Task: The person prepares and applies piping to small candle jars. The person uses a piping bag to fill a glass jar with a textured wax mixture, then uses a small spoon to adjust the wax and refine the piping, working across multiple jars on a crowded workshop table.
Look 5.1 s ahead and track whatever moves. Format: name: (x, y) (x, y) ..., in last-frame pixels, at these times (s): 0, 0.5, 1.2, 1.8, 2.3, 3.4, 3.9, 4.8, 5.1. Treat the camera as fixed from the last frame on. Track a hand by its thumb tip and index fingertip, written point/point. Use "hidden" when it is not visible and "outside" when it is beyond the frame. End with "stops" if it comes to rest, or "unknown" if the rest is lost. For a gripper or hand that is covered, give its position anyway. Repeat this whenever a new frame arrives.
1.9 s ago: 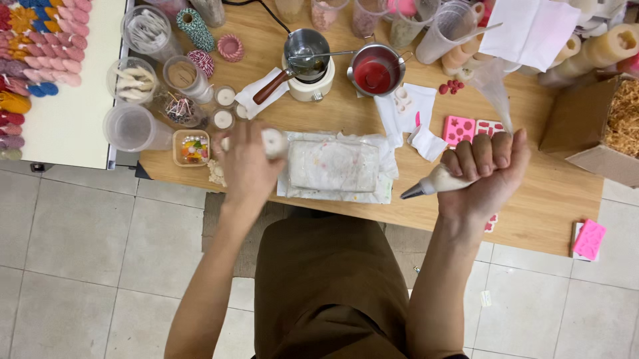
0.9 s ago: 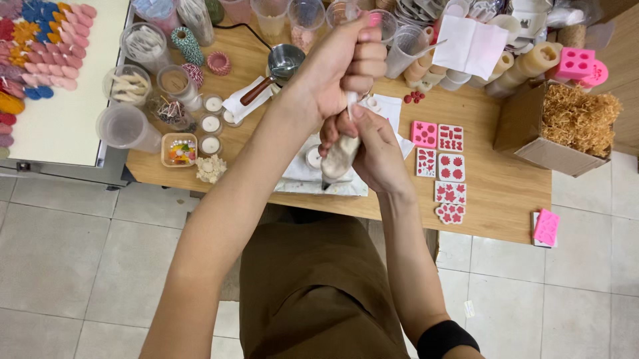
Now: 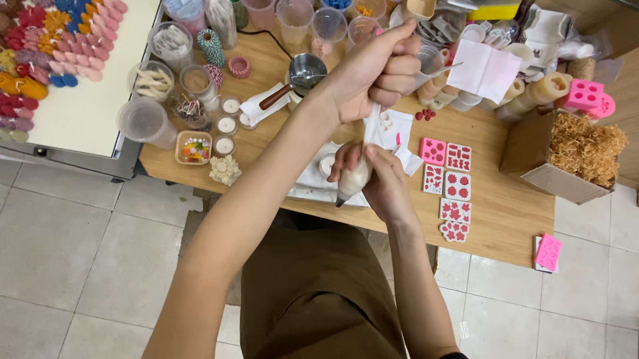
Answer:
piping bag with metal nozzle: (356, 172) (345, 170) (341, 176) (383, 153) (371, 160) (372, 163) (422, 147) (403, 178) (396, 183)
small glass candle jar: (329, 166) (329, 166) (329, 166) (329, 166) (331, 175) (334, 180) (356, 167) (349, 216) (345, 215)
left hand: (407, 26)/(387, 58) (413, 8)/(385, 33) (415, 62)/(393, 79) (318, 145)/(313, 139) (346, 191)/(340, 182) (343, 200)/(330, 169) (370, 194)/(347, 160) (311, 197)/(344, 184) (312, 193)/(343, 182)
right hand: (375, 142)/(350, 165) (356, 140)/(341, 175) (355, 144)/(349, 185) (416, 118)/(398, 154) (408, 130)/(387, 161) (406, 137)/(385, 163) (511, 88)/(463, 145) (521, 99)/(449, 178) (525, 111)/(443, 189)

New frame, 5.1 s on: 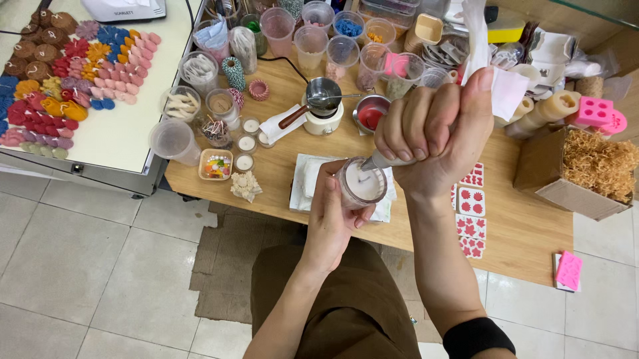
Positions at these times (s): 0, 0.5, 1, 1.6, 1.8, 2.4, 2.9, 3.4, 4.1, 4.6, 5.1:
piping bag with metal nozzle: (404, 149) (405, 149) (405, 147) (406, 146) (406, 147) (408, 146) (439, 150) (416, 156) stops
left hand: (331, 175)/(357, 168) (329, 173)/(357, 168) (328, 173)/(356, 168) (328, 171)/(355, 167) (329, 171)/(357, 168) (328, 171)/(357, 169) (342, 189)/(352, 154) stops
right hand: (500, 77)/(444, 151) (505, 78)/(447, 150) (506, 70)/(450, 144) (510, 70)/(453, 142) (510, 69)/(450, 142) (513, 68)/(455, 140) (573, 77)/(497, 142) (516, 86)/(456, 157) (523, 80)/(457, 150) (526, 79)/(461, 148) (534, 83)/(466, 150)

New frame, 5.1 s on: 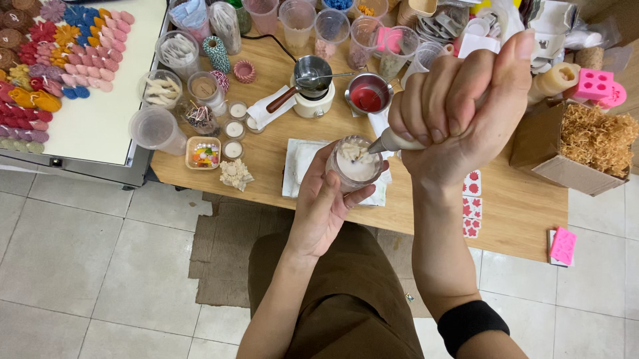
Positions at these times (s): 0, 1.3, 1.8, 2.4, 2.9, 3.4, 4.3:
piping bag with metal nozzle: (415, 136) (421, 142) (421, 143) (421, 142) (437, 140) (429, 145) (426, 144)
left hand: (331, 172)/(345, 141) (337, 174)/(349, 151) (336, 172)/(348, 149) (337, 173)/(348, 149) (329, 176)/(346, 134) (349, 188)/(347, 143) (348, 187)/(347, 144)
right hand: (544, 53)/(466, 131) (542, 62)/(463, 145) (543, 65)/(468, 145) (546, 61)/(469, 143) (573, 57)/(493, 138) (554, 74)/(478, 148) (548, 69)/(476, 145)

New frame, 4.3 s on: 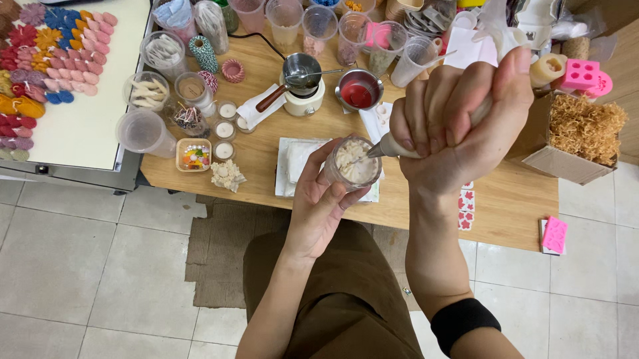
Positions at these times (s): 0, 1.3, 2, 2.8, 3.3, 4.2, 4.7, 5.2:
piping bag with metal nozzle: (415, 141) (428, 153) (424, 154) (431, 152) (502, 159) (481, 173) (466, 172) (464, 169)
small glass candle jar: (355, 164) (359, 169) (362, 171) (360, 169) (355, 193) (216, 195) (251, 151) (262, 162)
left hand: (339, 186)/(338, 142) (331, 180)/(338, 151) (331, 181)/(339, 152) (329, 176)/(342, 150) (327, 188)/(357, 154) (235, 201)/(204, 188) (259, 167)/(242, 138) (257, 165)/(267, 156)
right hand: (535, 62)/(466, 141) (555, 85)/(479, 159) (545, 83)/(478, 158) (568, 85)/(488, 152) (611, 95)/(563, 159) (506, 139)/(507, 170) (501, 130)/(502, 170) (495, 129)/(495, 165)

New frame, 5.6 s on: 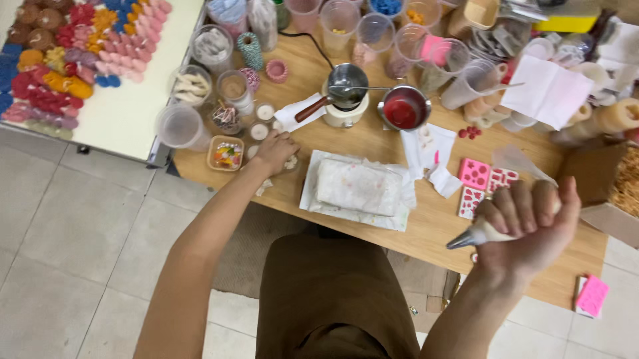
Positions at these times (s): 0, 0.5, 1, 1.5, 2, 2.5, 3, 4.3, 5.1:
piping bag with metal nozzle: (499, 228) (405, 218) (385, 203) (380, 209) (396, 198) (455, 206) (457, 203) (492, 195) (398, 208)
small glass candle jar: (279, 126) (279, 126) (279, 126) (279, 126) (279, 126) (279, 126) hidden (281, 101) (356, 220)
left hand: (283, 157)/(293, 152) (446, 167)/(410, 201) (432, 70)/(418, 73) (436, 54)/(414, 68) (517, 31)/(487, 67) (269, 116)/(270, 108) (289, 103)/(285, 99) (280, 127)/(279, 90) (358, 229)/(351, 195)
right hand: (568, 183)/(543, 232) (426, 187)/(394, 201) (427, 173)/(410, 208) (407, 186)/(397, 220) (445, 164)/(419, 220) (504, 167)/(479, 207) (503, 167)/(479, 207) (560, 180)/(510, 212) (435, 171)/(413, 202)

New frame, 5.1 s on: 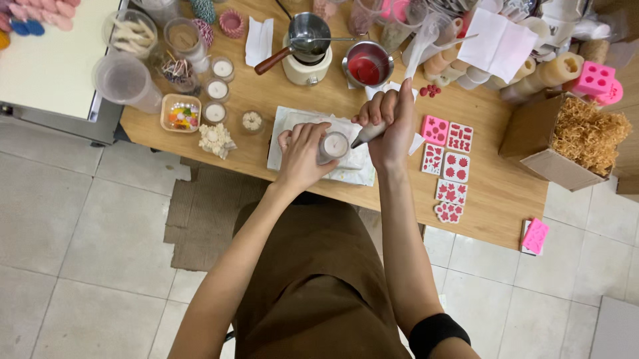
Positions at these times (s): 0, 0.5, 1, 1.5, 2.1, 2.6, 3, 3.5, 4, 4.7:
piping bag with metal nozzle: (377, 127) (361, 126) (361, 126) (406, 122) (411, 130) (412, 131) (412, 131) (412, 132) (431, 130) (433, 147)
small glass candle jar: (334, 146) (331, 138) (331, 137) (353, 131) (365, 139) (364, 141) (363, 141) (362, 141) (359, 144) (365, 151)
left hand: (335, 163)/(327, 126) (343, 160)/(324, 125) (344, 156)/(329, 124) (361, 155)/(346, 111) (373, 157)/(356, 111) (373, 158)/(355, 112) (373, 159)/(354, 112) (371, 157)/(353, 112) (370, 162)/(357, 115) (334, 151)/(361, 115)
right hand: (415, 81)/(393, 119) (392, 87)/(375, 122) (396, 89)/(375, 122) (482, 76)/(436, 128) (501, 81)/(445, 135) (501, 84)/(447, 137) (503, 82)/(450, 135) (503, 85)/(450, 136) (548, 85)/(482, 134) (565, 97)/(483, 158)

